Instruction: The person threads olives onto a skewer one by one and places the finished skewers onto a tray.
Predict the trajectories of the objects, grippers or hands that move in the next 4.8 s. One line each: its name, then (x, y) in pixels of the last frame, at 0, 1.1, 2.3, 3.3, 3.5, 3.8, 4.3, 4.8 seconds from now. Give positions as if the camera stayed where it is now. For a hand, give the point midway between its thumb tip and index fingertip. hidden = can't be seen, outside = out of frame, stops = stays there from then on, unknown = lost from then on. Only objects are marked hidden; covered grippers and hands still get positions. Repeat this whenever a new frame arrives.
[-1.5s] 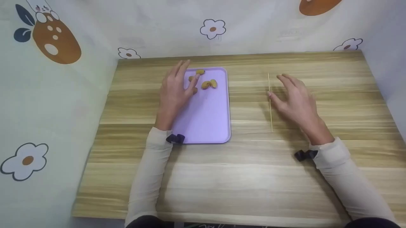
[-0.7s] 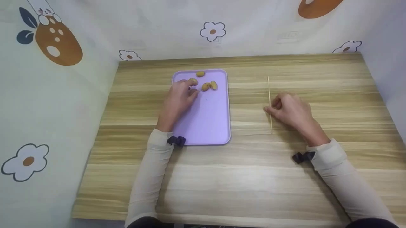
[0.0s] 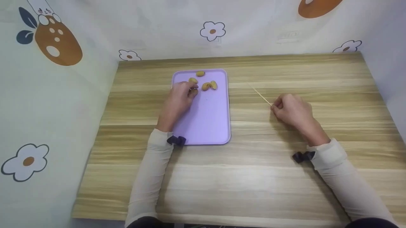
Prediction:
thin wooden skewer: (269, 103) (248, 90) (235, 98) (234, 97) (234, 97) (233, 97) (233, 94) (233, 93)
yellow-green olive: (195, 91) (204, 79) (212, 82) (210, 80) (210, 81) (208, 81) stops
left hand: (195, 92) (201, 80) (207, 82) (206, 80) stops
right hand: (271, 109) (261, 103) (250, 111) stops

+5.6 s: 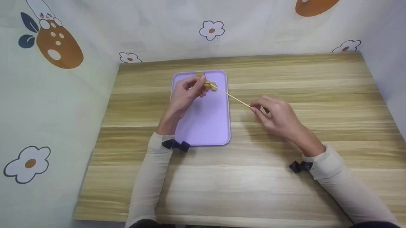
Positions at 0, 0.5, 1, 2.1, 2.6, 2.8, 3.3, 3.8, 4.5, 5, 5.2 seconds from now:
thin wooden skewer: (232, 96) (231, 98) (230, 98) (220, 85) (221, 84) (222, 84) (222, 83) stops
yellow-green olive: (207, 84) (212, 87) (216, 89) (194, 67) (203, 72) (207, 74) (214, 78) (221, 84) (228, 90) (231, 92) (231, 92)
left hand: (205, 84) (209, 88) (215, 89) (193, 70) (203, 74) (206, 76) (214, 82) (221, 87) (228, 93) stops

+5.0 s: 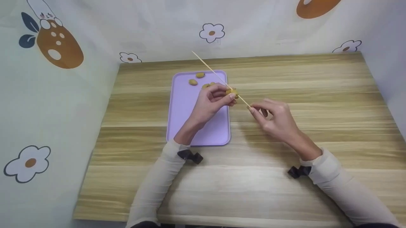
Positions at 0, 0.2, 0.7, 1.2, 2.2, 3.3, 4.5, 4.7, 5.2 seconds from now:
thin wooden skewer: (223, 81) (223, 80) (228, 83) (234, 75) (232, 79) (233, 79) (223, 87) stops
yellow-green olive: (232, 92) (232, 92) (237, 98) (246, 91) (244, 93) (244, 93) (239, 99) stops
yellow-green olive: (206, 87) (206, 87) (206, 87) (206, 87) (206, 87) (208, 75) (196, 65) (192, 64) (191, 64)
left hand: (231, 96) (231, 94) (236, 101) (216, 86) (205, 87) (206, 76) (193, 69) (190, 67) (189, 66)

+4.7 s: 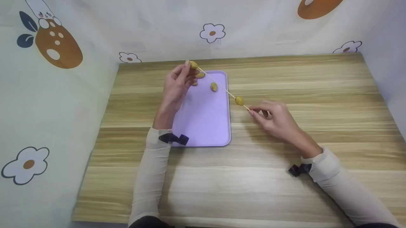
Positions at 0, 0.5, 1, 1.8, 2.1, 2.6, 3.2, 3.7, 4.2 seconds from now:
yellow-green olive: (239, 101) (240, 100) (239, 100) (243, 99) (243, 99) (244, 98) (244, 95) stops
yellow-green olive: (193, 65) (192, 65) (194, 67) (199, 69) (202, 71) (205, 72) (206, 71) (206, 71) (211, 75)
left hand: (190, 67) (189, 67) (192, 68) (196, 72) (199, 74) (204, 76) (203, 70) (206, 74) (212, 77)

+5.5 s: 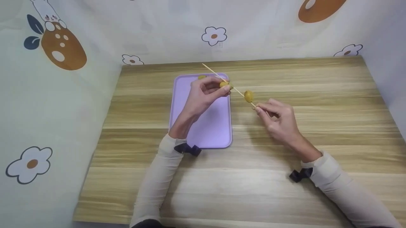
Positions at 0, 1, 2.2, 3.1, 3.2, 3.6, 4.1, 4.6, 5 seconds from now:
yellow-green olive: (225, 85) (231, 93) (236, 91) (233, 94) (233, 94) (233, 94) (233, 95) (231, 97) (230, 98)
yellow-green olive: hidden (195, 85) hidden hidden (196, 86) (196, 86) (203, 72) (200, 70) (198, 69)
left hand: (226, 89) (231, 97) (220, 85) (198, 87) (196, 88) (197, 88) (201, 74) (197, 69) (195, 69)

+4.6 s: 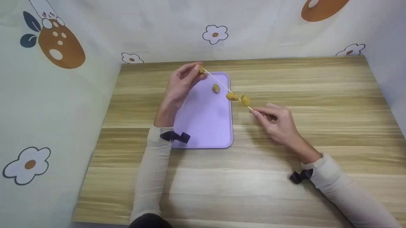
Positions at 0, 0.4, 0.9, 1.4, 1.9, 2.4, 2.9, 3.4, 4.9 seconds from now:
thin wooden skewer: (228, 90) (227, 91) (227, 91) (228, 90) (229, 89) (231, 88) (232, 90) (231, 89) (239, 87)
yellow-green olive: (232, 97) (232, 98) (232, 98) (232, 97) (233, 97) (235, 96) (235, 96) (236, 95) (245, 91)
yellow-green olive: (201, 69) (199, 68) (200, 66) (200, 65) (202, 65) (206, 65) (211, 65) (211, 67) (227, 76)
left hand: (198, 68) (196, 68) (196, 67) (197, 65) (199, 67) (204, 67) (207, 68) (209, 69) (226, 78)

